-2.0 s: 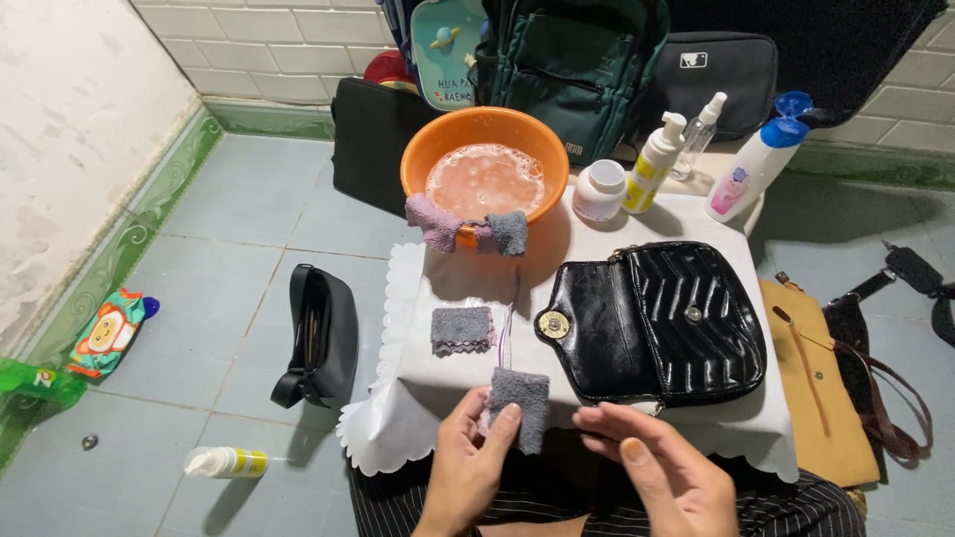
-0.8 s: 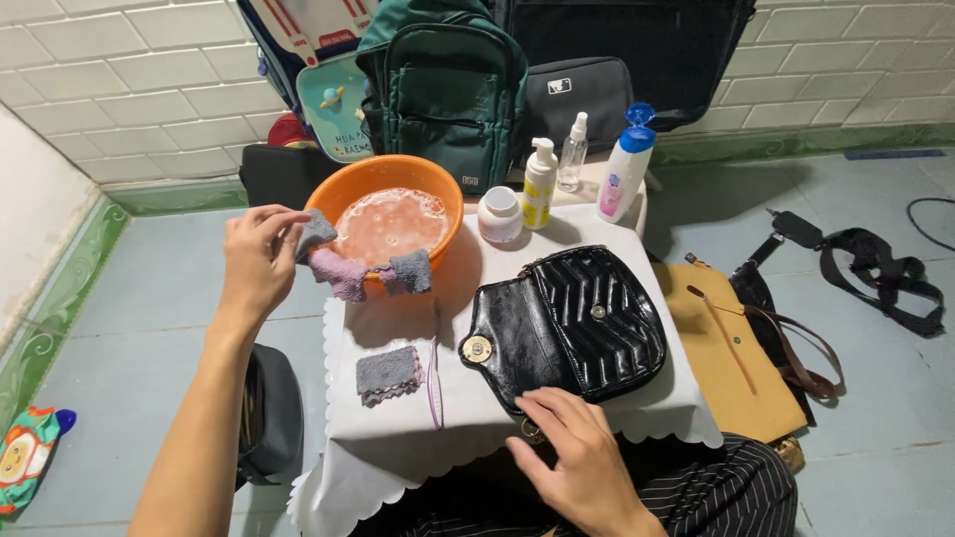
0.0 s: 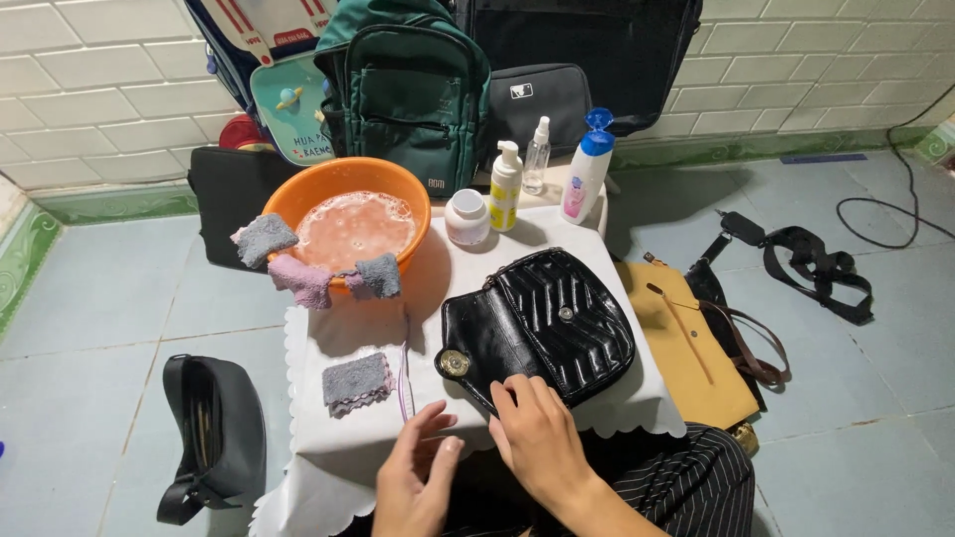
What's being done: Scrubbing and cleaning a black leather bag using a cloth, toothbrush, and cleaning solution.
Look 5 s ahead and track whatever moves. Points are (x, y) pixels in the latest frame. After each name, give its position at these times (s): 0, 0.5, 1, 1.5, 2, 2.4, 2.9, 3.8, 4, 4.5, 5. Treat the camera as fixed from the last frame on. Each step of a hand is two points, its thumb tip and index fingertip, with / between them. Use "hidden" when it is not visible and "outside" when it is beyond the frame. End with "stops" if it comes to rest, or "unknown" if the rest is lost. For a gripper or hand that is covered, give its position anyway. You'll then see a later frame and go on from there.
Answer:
white foam pump bottle with yellow label: (504, 188) (504, 188) (497, 186) (627, 248) (616, 313) (605, 323) (601, 326) (600, 329) (563, 357) (545, 369) (547, 372)
left hand: (453, 450)/(446, 411) (483, 411)/(476, 388) stops
right hand: (495, 421)/(493, 387) (505, 369)/(500, 345) (497, 206)/(512, 161) (613, 259)/(632, 207) (600, 326)/(586, 270) (583, 328)/(570, 263) (578, 328)/(569, 267) (574, 334)/(565, 271) (541, 365)/(524, 297) (518, 376)/(494, 320) (515, 377)/(501, 334)

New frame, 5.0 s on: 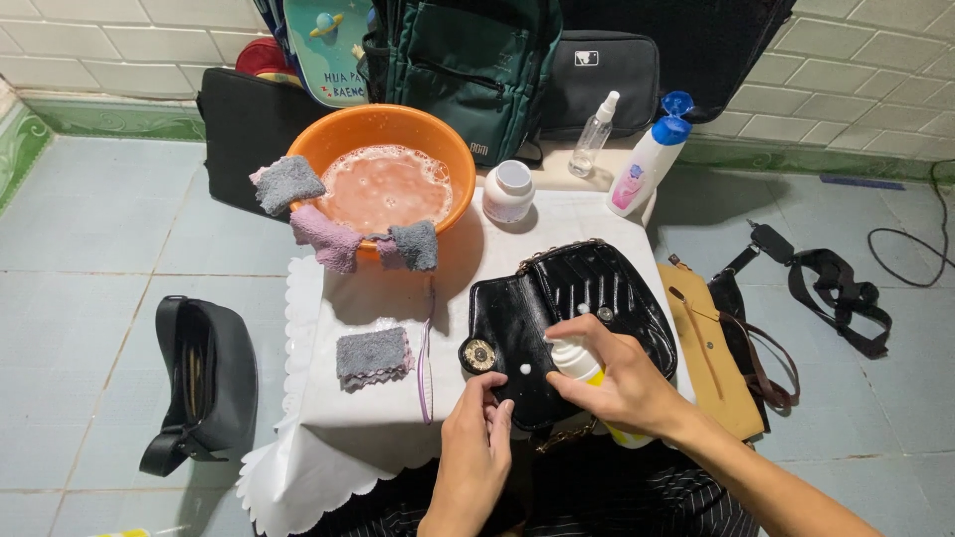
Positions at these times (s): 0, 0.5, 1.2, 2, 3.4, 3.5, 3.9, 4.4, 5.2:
white foam pump bottle with yellow label: (595, 383) (616, 186) (570, 166) (582, 169) stops
purple and white toothbrush: (425, 359) (425, 359) (422, 359) (589, 448) (570, 404) (529, 416) (524, 394) (518, 363) (551, 448)
left hand: (507, 409)/(505, 383) (506, 413)/(505, 389) (431, 393)/(410, 393) (517, 440)/(511, 420) (484, 367)/(477, 356) stops
right hand: (558, 383)/(550, 334) (586, 178)/(611, 141) (562, 159)/(604, 115) (609, 482)/(604, 446) (583, 455)/(582, 413) (563, 454)/(559, 410) (561, 426)/(549, 372) (542, 401)/(536, 366) (593, 487)/(584, 431)

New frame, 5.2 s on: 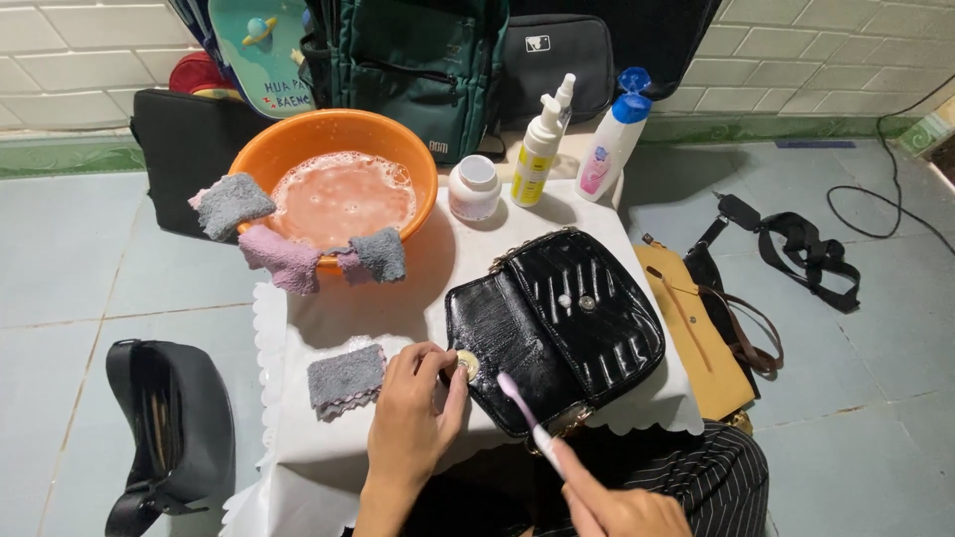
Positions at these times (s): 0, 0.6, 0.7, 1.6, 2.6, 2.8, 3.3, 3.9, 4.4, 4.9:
purple and white toothbrush: (543, 440) (591, 431) (559, 474) (597, 326) (618, 337) (636, 338) (635, 403) (670, 393) (637, 374) (598, 354)
left hand: (461, 375)/(452, 363) (492, 397)/(457, 355) (494, 397)/(459, 356) (488, 393)/(460, 355) (483, 387)/(455, 353) stops
right hand: (590, 473)/(574, 418) (609, 497)/(605, 446) (601, 514)/(596, 468) (623, 362)/(609, 329) (651, 368)/(630, 328) (668, 384)/(651, 345) (680, 442)/(665, 388) (693, 458)/(681, 412) (663, 413)/(653, 372) (631, 371)/(617, 327)

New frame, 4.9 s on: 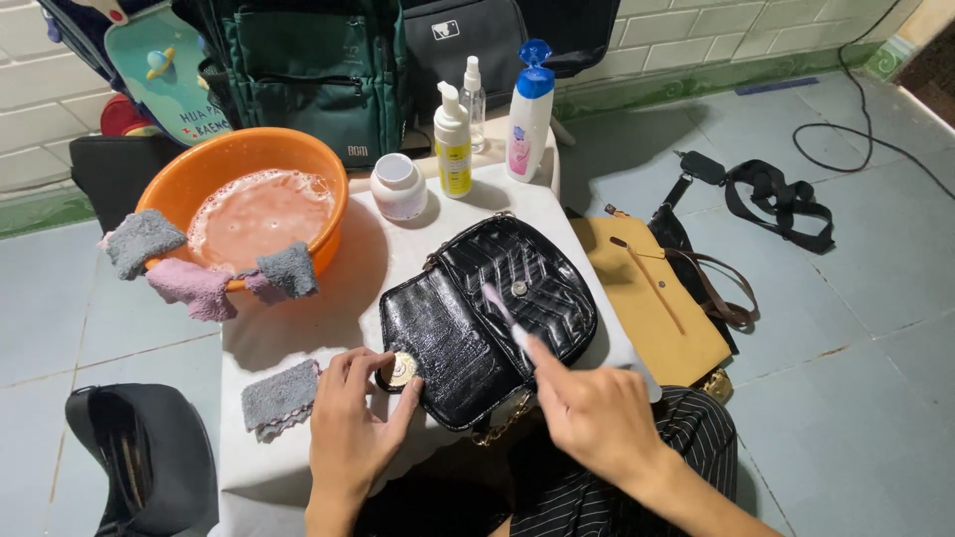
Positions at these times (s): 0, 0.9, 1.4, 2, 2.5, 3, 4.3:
purple and white toothbrush: (524, 339) (497, 302) (534, 336) (594, 343) (515, 423) (500, 450) (486, 369)
left hand: (413, 384)/(387, 362) (413, 386)/(389, 364) (411, 383)/(387, 363) (411, 384)/(388, 363) (411, 383)/(386, 361) (413, 384)/(388, 360) (436, 406)/(392, 358)
right hand: (558, 351)/(539, 309) (533, 316)/(509, 281) (580, 357)/(551, 317) (627, 394)/(607, 354) (565, 460)/(543, 409) (549, 485)/(528, 437) (514, 422)/(499, 381)

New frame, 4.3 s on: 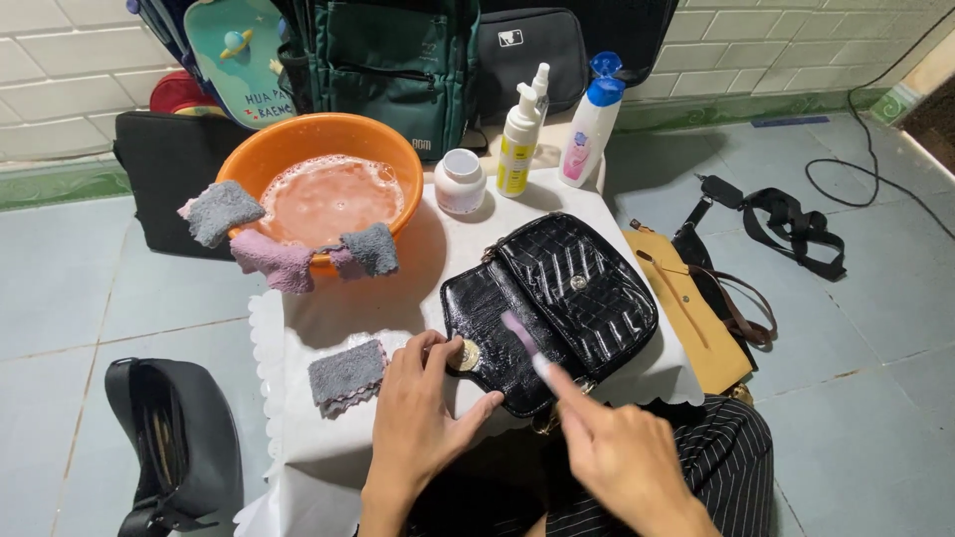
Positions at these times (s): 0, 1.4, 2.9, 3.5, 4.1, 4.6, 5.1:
purple and white toothbrush: (543, 365) (485, 335) (556, 391) (575, 409) (556, 467) (565, 394) (531, 326)
left hand: (498, 396)/(456, 347) (475, 384)/(454, 350) (476, 381)/(458, 349) (492, 395)/(462, 352) (516, 404)/(466, 345) (518, 403)/(458, 337) (506, 405)/(460, 335)
right hand: (571, 419)/(555, 379) (518, 377)/(496, 339) (591, 446)/(565, 400) (593, 479)/(575, 412) (590, 521)/(586, 463) (590, 456)/(583, 403) (547, 369)/(546, 329)

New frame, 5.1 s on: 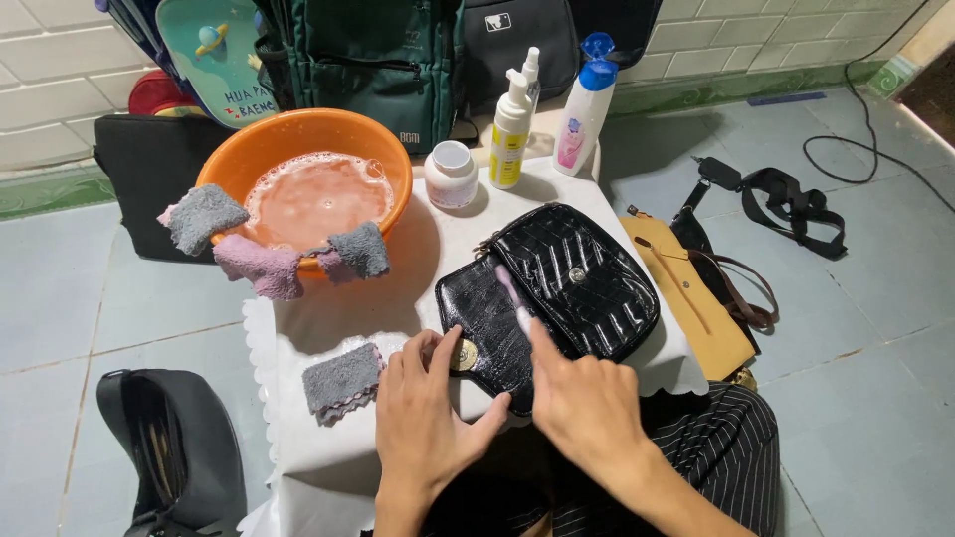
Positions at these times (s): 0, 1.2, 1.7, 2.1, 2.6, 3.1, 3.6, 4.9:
purple and white toothbrush: (525, 319) (591, 410) (613, 425) (609, 320) (583, 293) (557, 282) (546, 285) (565, 298)
right hand: (543, 363)/(540, 321) (606, 488)/(598, 430) (645, 488)/(634, 443) (641, 362)/(626, 328) (615, 329)/(599, 296) (592, 302)/(572, 267) (580, 307)/(558, 264) (609, 323)/(586, 290)

